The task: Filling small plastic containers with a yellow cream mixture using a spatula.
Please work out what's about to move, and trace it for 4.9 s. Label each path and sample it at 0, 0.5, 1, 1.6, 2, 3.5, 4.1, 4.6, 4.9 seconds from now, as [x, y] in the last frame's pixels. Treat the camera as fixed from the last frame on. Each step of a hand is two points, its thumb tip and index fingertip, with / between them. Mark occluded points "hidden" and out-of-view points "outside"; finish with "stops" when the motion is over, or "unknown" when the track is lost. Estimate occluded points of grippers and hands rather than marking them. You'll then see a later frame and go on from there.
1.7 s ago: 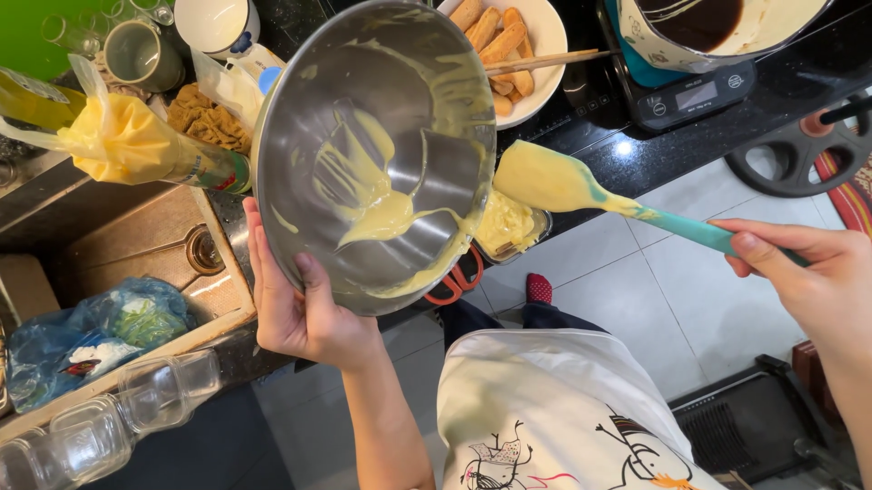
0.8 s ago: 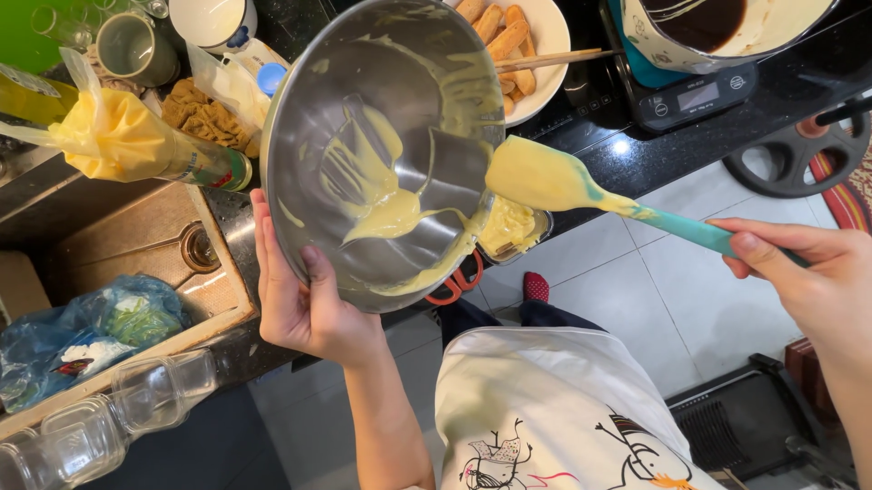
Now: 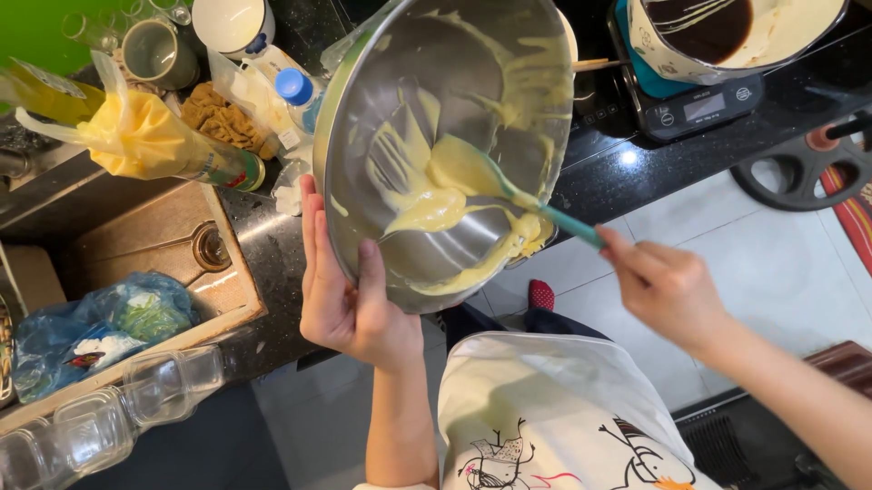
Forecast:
stainless steel mixing bowl: [443, 150] [444, 136] [382, 148] [327, 178] [323, 216] [335, 220] [429, 200] [450, 181] [459, 176]
teal silicone spatula: [531, 203] [490, 272] [581, 236] [586, 230] [582, 221] [641, 188] [583, 125] [562, 247] [537, 296]
left hand: [366, 239]/[322, 205] [377, 219]/[340, 183] [327, 234]/[272, 208] [293, 290]/[221, 269] [301, 335]/[226, 322] [309, 322]/[237, 307] [365, 290]/[299, 243] [402, 282]/[347, 252] [404, 261]/[359, 230]
right hand: [613, 251]/[597, 230] [566, 299]/[543, 287] [682, 278]/[656, 266] [662, 254]/[654, 228] [671, 238]/[640, 222] [749, 200]/[730, 187] [715, 150]/[674, 137] [651, 279]/[627, 252] [625, 334]/[597, 316]

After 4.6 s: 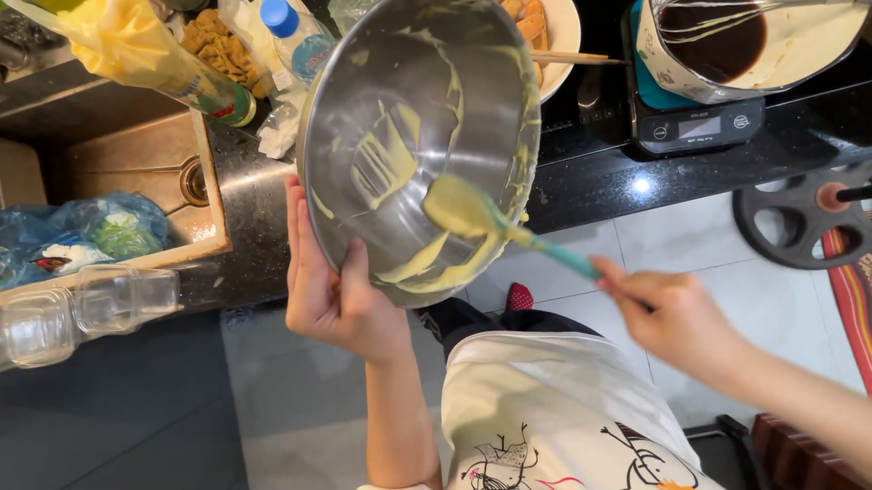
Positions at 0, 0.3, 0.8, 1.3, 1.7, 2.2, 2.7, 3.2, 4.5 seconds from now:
stainless steel mixing bowl: [420, 147] [434, 146] [346, 117] [278, 144] [295, 159] [308, 158] [314, 159] [323, 168] [378, 156]
teal silicone spatula: [531, 241] [501, 286] [513, 254] [556, 224] [528, 215] [546, 226] [565, 232] [572, 253] [574, 235]
left hand: [357, 239]/[301, 196] [367, 221]/[323, 180] [284, 211]/[218, 176] [229, 233]/[162, 196] [238, 234]/[174, 192] [244, 231]/[182, 184] [256, 243]/[194, 196] [277, 259]/[206, 219] [311, 225]/[255, 170]
right hand: [610, 287]/[592, 255] [577, 337]/[555, 316] [618, 304]/[586, 297] [616, 240]/[614, 222] [567, 238]/[576, 224] [620, 265]/[606, 245] [647, 275]/[622, 252] [644, 298]/[627, 280] [687, 297]/[677, 267]

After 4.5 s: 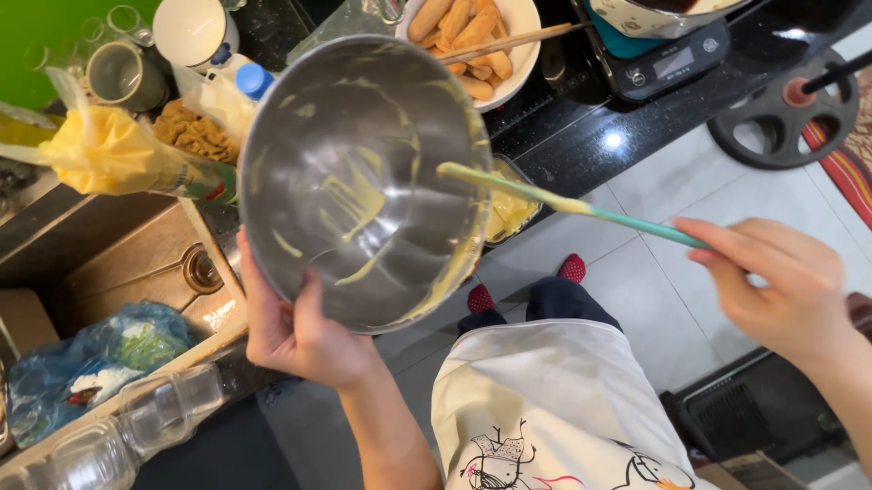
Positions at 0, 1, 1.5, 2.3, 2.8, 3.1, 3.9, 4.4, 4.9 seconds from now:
stainless steel mixing bowl: [364, 184] [442, 182] [391, 197] [345, 218] [299, 157] [305, 176] [255, 158] [298, 160] [299, 168]
teal silicone spatula: [579, 207] [470, 209] [497, 176] [486, 114] [442, 264] [495, 129] [467, 254] [446, 240] [426, 260]
left hand: [315, 272]/[244, 234] [384, 281]/[321, 238] [281, 238]/[247, 153] [240, 227]/[222, 137] [217, 232]/[155, 160] [209, 214]/[171, 145] [186, 205]/[133, 137] [235, 230]/[176, 167] [265, 269]/[197, 215]
right hand: [712, 237]/[694, 210] [557, 212]/[540, 211] [626, 137]/[574, 144] [622, 110]/[560, 92] [546, 277]/[526, 266] [595, 166]/[574, 140] [539, 279]/[528, 261] [536, 235]/[518, 248] [489, 299]/[482, 273]

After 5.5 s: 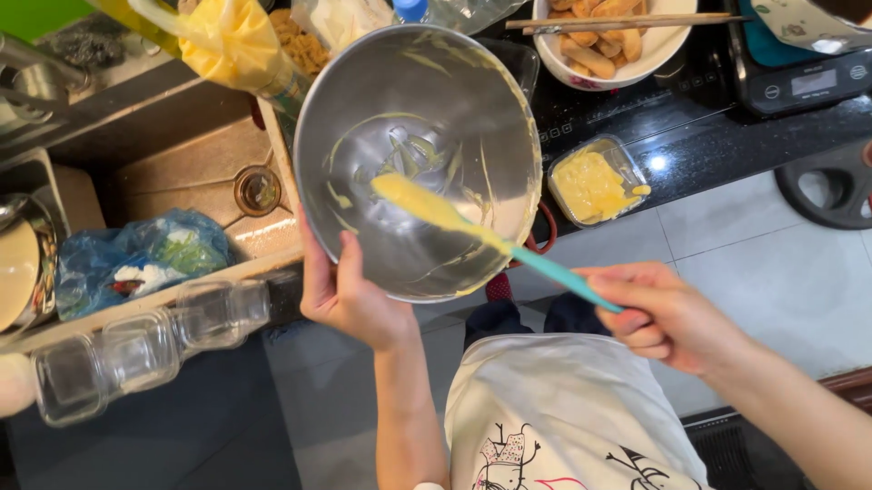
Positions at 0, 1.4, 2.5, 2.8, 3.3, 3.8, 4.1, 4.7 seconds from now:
stainless steel mixing bowl: [418, 162] [560, 215] [494, 240] [470, 231] [471, 190] [425, 207] [413, 216] [374, 228]
teal silicone spatula: [507, 248] [577, 223] [591, 247] [601, 213] [527, 278] [548, 230] [522, 269] [531, 265]
left hand: [347, 233]/[303, 205] [477, 236]/[470, 148] [398, 275]/[378, 193] [387, 286]/[354, 201] [407, 269]/[366, 194] [364, 305]/[318, 240] [365, 298]/[341, 240] [349, 321]/[283, 281]
right hand: [603, 284]/[564, 279] [675, 244]/[645, 231] [707, 241]/[671, 238] [707, 233]/[676, 210] [601, 316]/[582, 291] [641, 258]/[616, 241] [600, 296]/[579, 274] [638, 272]/[604, 274]

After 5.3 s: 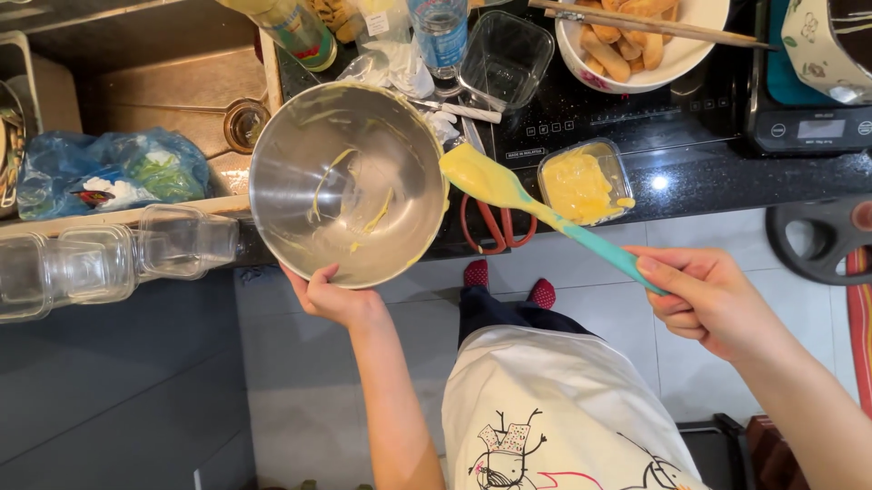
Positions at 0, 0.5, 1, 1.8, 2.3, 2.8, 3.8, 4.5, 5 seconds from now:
stainless steel mixing bowl: [349, 185] [349, 184] [349, 184] [349, 184] [349, 184] [349, 184] [349, 184] [349, 184] [372, 183]
teal silicone spatula: [556, 220] [650, 210] [629, 239] [710, 288] [719, 226] [699, 235] [792, 282] [582, 228] [435, 169]
small square plastic container of yellow cream: [585, 184] [585, 184] [596, 178] [585, 178] [581, 174] [563, 189] [613, 196] [587, 182] [587, 182]
left hand: [330, 270]/[281, 240] [466, 271]/[425, 244] [574, 227]/[520, 140] [570, 222]/[512, 137] [566, 214]/[503, 127] [507, 203]/[546, 127] [593, 237]/[569, 161] [348, 308]/[308, 304] [325, 231]/[312, 174]
right hand: [650, 266]/[618, 257] [709, 291]/[689, 261] [675, 314]/[669, 286] [812, 379]/[794, 342] [835, 301]/[807, 276] [835, 317]/[786, 290] outside [682, 272]/[654, 257] [465, 180]/[471, 187]

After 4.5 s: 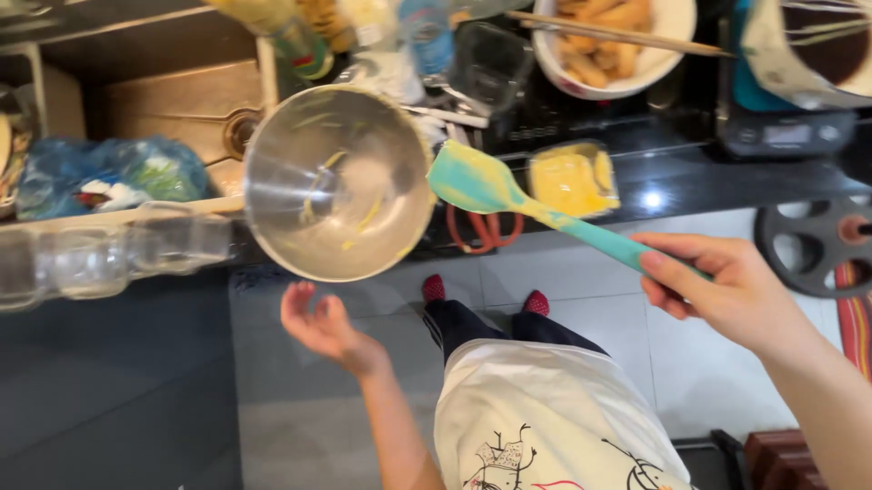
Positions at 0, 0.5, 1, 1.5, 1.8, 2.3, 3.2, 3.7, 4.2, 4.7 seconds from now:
stainless steel mixing bowl: [341, 184] [386, 179] [360, 189] [344, 198] [344, 196] [345, 193] [312, 186] [329, 197] [340, 202] [356, 187]
teal silicone spatula: [559, 220] [419, 163] [371, 181] [413, 174] [422, 192] [397, 231] [463, 166] [372, 109] [336, 131] [455, 161]
left hand: [334, 296]/[296, 292] [315, 224]/[305, 171] [294, 230]/[289, 154] [281, 228]/[277, 160] [283, 228]/[279, 160] [290, 232]/[285, 163] [271, 231]/[247, 163] [274, 228]/[258, 166] [276, 233]/[262, 167] [296, 240]/[273, 192]
right hand: [650, 260]/[626, 247] [446, 172]/[454, 180] [426, 186]/[408, 169] [487, 167]/[472, 155] [472, 188]/[471, 178] [443, 218]/[440, 221] [521, 156]/[522, 158] [427, 89]/[422, 78] [399, 115]/[387, 104] [523, 164]/[515, 152]

